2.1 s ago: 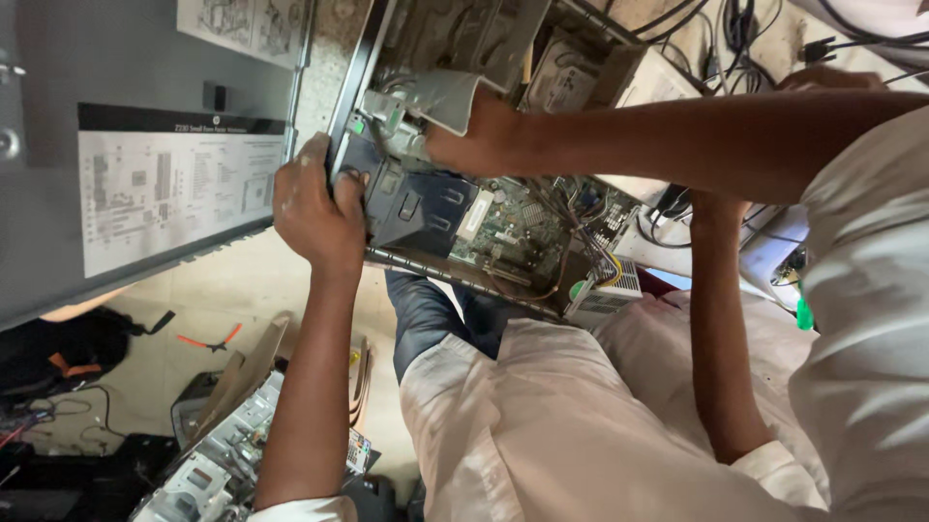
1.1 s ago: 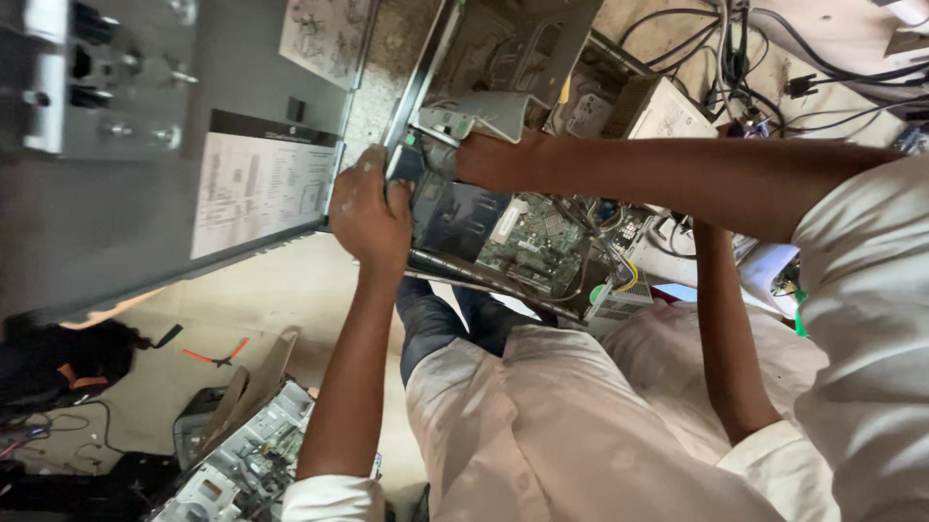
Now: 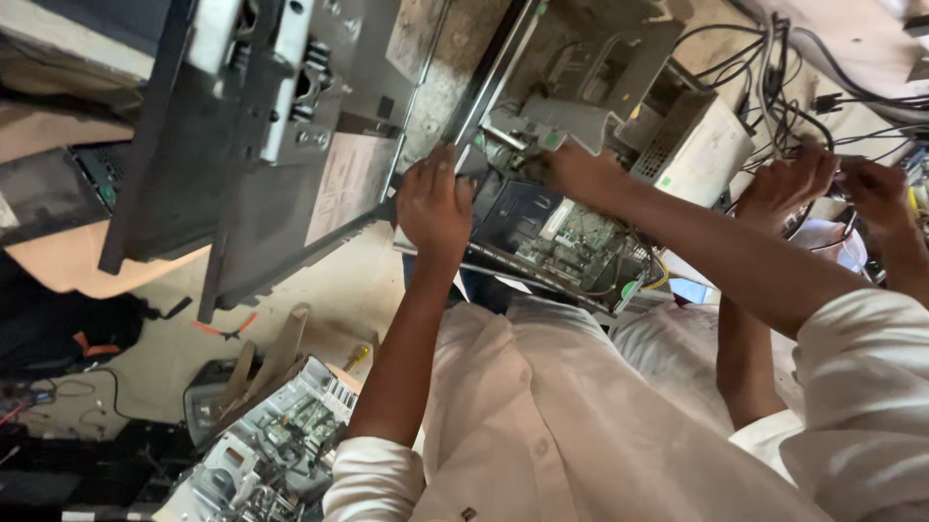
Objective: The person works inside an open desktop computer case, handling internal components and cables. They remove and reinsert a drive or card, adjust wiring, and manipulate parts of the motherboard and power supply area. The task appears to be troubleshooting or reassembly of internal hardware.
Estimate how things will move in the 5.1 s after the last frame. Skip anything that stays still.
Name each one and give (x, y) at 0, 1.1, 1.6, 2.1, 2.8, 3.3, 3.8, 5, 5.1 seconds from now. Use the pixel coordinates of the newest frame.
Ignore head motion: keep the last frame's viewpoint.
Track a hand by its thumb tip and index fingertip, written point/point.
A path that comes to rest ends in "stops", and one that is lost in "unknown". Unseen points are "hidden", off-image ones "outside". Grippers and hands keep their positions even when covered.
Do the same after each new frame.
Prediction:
open desktop computer case: (573, 160) (574, 171) (534, 196) (544, 193) (557, 151) (562, 151) (557, 141) (609, 188) (609, 188)
gray vented power supply unit: (646, 302) (646, 302) (643, 311) (640, 320) (650, 293) (746, 324) hidden (723, 147) (714, 152)
left hand: (464, 179)/(451, 147) (465, 184)/(451, 155) (456, 184)/(439, 164) (470, 187)/(452, 158) (474, 172)/(457, 151) (479, 176)/(450, 151) (473, 178)/(445, 152) (699, 171)/(807, 103) (691, 172)/(797, 111)
right hand: (535, 176)/(535, 160) (537, 183)/(536, 181) (626, 246)/(629, 243) (675, 307)/(672, 298) (610, 314)/(683, 316) (713, 360)/(804, 350) unknown

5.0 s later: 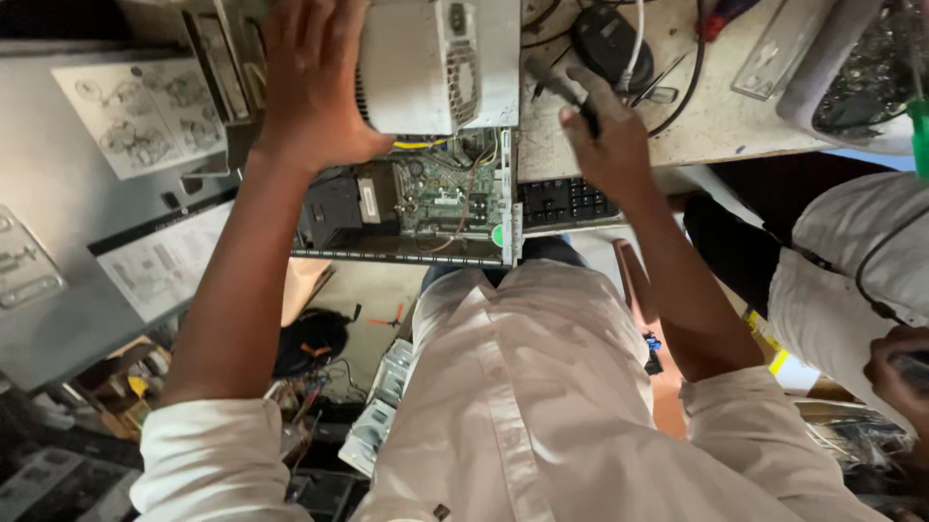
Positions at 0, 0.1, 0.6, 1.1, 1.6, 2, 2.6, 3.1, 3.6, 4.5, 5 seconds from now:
open desktop computer case: (377, 152) (377, 152) (377, 152) (377, 152) (377, 152) (377, 152) (377, 152) (377, 152) (377, 152) (377, 152) (415, 147)
gray vented power supply unit: (406, 65) (405, 73) (409, 79) (409, 79) (412, 73) (412, 74) (419, 75) (415, 76) (418, 66) (414, 87) (414, 87)
power cord with black plug: (552, 81) (543, 98) (499, 41) (490, 35) (489, 34) (485, 35) (490, 35) (489, 35) (492, 17) (524, 42) (524, 42)
left hand: (380, 115)/outside (381, 118)/(364, 8) (394, 118)/(373, 7) (382, 120)/(369, 4) (381, 108)/(378, 3) (383, 107)/(378, 11) (391, 106)/(385, 8) (391, 109)/(385, 7) (395, 104)/(390, 4) (289, 238)/(254, 241) (293, 180)/(263, 144)
right hand: (569, 112)/(571, 84) (573, 110)/(568, 97) (527, 52)/(534, 42) (521, 39)/(530, 42) (523, 51)/(528, 30) (519, 53)/(522, 32) (518, 45)/(514, 31) (522, 52)/(531, 34) (522, 39)/(531, 20) (731, 222)/(716, 216) (786, 168)/(749, 157)

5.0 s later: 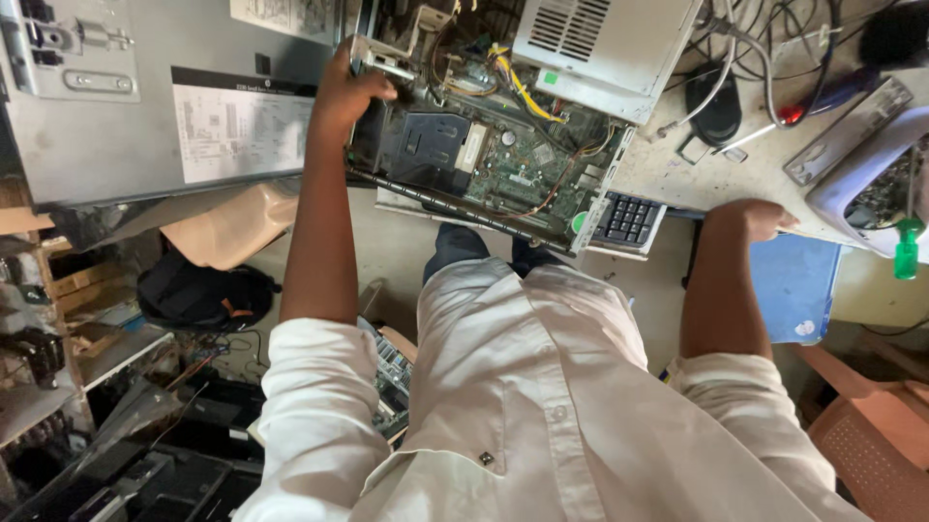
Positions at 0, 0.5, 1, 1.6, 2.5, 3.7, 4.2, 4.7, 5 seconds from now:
open desktop computer case: (493, 109) (497, 104) (504, 100) (506, 103) (503, 94) (496, 146) (489, 149) (483, 156) (482, 157)
left hand: (384, 92)/(355, 47) (380, 107)/(360, 65) (377, 124)/(364, 92) (384, 104)/(370, 89) (382, 99)/(368, 77) (375, 116)/(359, 83) (370, 117)/(358, 85) (357, 116)/(351, 96) (364, 122)/(339, 77)

